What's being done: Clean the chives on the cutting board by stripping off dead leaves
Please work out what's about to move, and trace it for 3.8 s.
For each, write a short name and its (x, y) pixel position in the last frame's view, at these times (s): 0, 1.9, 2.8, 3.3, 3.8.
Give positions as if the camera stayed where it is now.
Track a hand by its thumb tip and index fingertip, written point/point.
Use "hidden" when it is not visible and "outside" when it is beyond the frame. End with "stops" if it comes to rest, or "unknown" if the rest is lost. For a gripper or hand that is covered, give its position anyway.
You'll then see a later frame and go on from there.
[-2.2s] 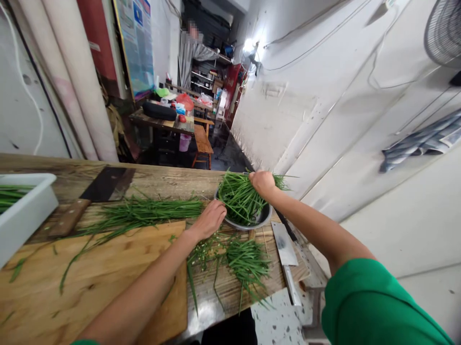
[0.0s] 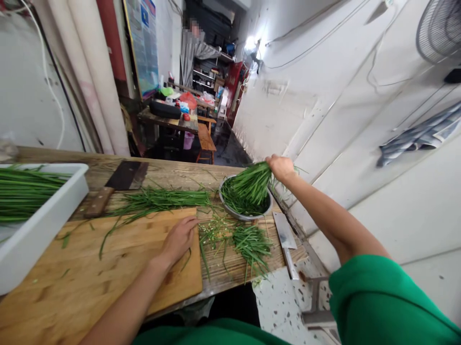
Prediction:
large bunch of long chives: (252, 180) (137, 204) (145, 234) (136, 235) (128, 246)
left hand: (192, 228)/(202, 222) (161, 207)/(159, 206) (130, 257)/(149, 214) (137, 255)/(155, 215) (138, 261)/(155, 226)
right hand: (273, 163)/(270, 163) (107, 256)/(134, 223) (161, 278)/(159, 246) (152, 252)/(157, 224) (151, 210)/(159, 194)

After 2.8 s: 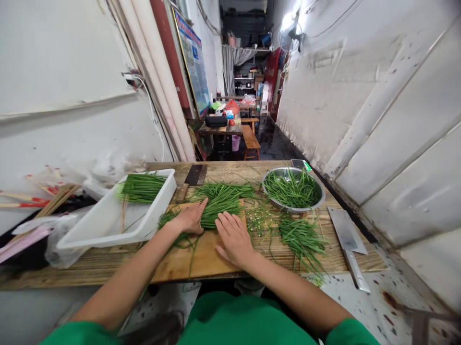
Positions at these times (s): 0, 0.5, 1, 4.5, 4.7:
large bunch of long chives: (207, 215) (202, 214) (198, 221) (206, 208) (211, 208)
thin bunch of long chives: (227, 192) (227, 192) (215, 193) hidden hidden
left hand: (200, 229)/(209, 201) (204, 228)/(213, 201) (205, 233)/(213, 209) (214, 217)/(221, 203) (215, 213)/(221, 194)
right hand: (218, 245)/(215, 222) (212, 227)/(214, 208) (210, 198)/(215, 186) (191, 207)/(192, 200) unknown

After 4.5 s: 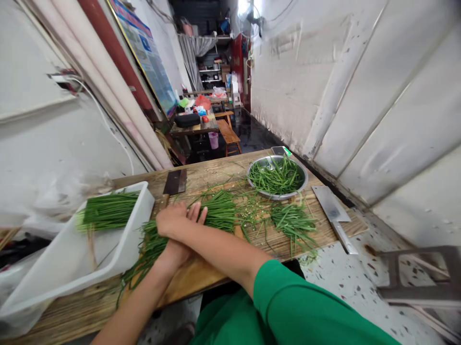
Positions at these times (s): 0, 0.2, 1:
left hand: (200, 229)/(205, 211) (201, 223)/(204, 201) (200, 230)/(203, 202)

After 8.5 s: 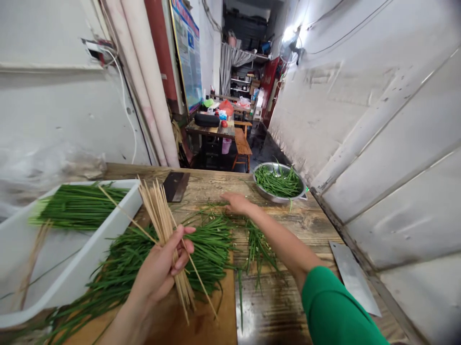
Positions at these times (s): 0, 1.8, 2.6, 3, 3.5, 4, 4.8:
steel bowl of chives: (279, 183) (279, 183) (279, 183) (279, 183) (279, 183) (282, 180) (263, 213)
bundle of bamboo skewers: (169, 244) (158, 259) (167, 251) (171, 255) (172, 253) (173, 251) (173, 255)
left hand: (185, 228)/(194, 230) (178, 240)/(189, 233) (184, 237)/(188, 227) (187, 236)/(188, 232) (189, 239)/(191, 226) (189, 241)/(193, 229) (188, 243)/(192, 234)

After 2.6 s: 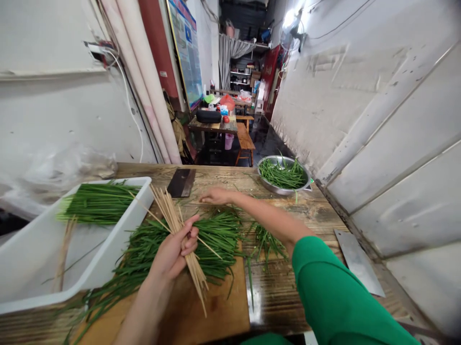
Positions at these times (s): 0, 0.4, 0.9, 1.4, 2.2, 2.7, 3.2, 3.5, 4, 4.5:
steel bowl of chives: (283, 175) (283, 175) (283, 175) (289, 172) (269, 202) stops
pile of short chive scraps: (267, 240) (266, 239) (268, 236) (268, 236) (264, 236) (253, 249) (281, 172) (262, 187) hidden hidden
left hand: (196, 227)/(199, 218) (199, 226)/(199, 223) (200, 229)/(201, 218) (200, 231)/(203, 220) (200, 233)/(203, 225) stops
right hand: (198, 205)/(200, 208) (254, 218)/(252, 220) (242, 186)/(245, 183) (277, 195)/(277, 184) (266, 237)/(277, 224) (251, 263)/(247, 244) (285, 185)/(278, 180) (263, 183)/(265, 178) (246, 231)/(242, 223) (274, 256)/(282, 236)

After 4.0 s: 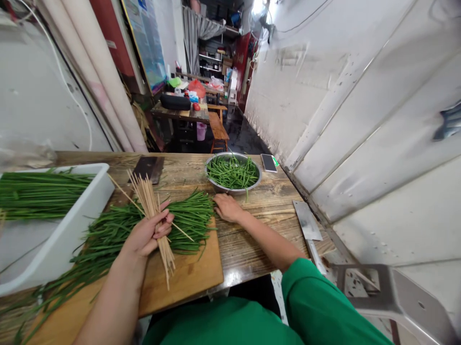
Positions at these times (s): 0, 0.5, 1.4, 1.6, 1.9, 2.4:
right hand: (218, 209)/(214, 203) (243, 225)/(250, 209) (252, 193)/(254, 184) (259, 238)/(271, 219) (236, 219)/(250, 206) (244, 210)/(238, 208)

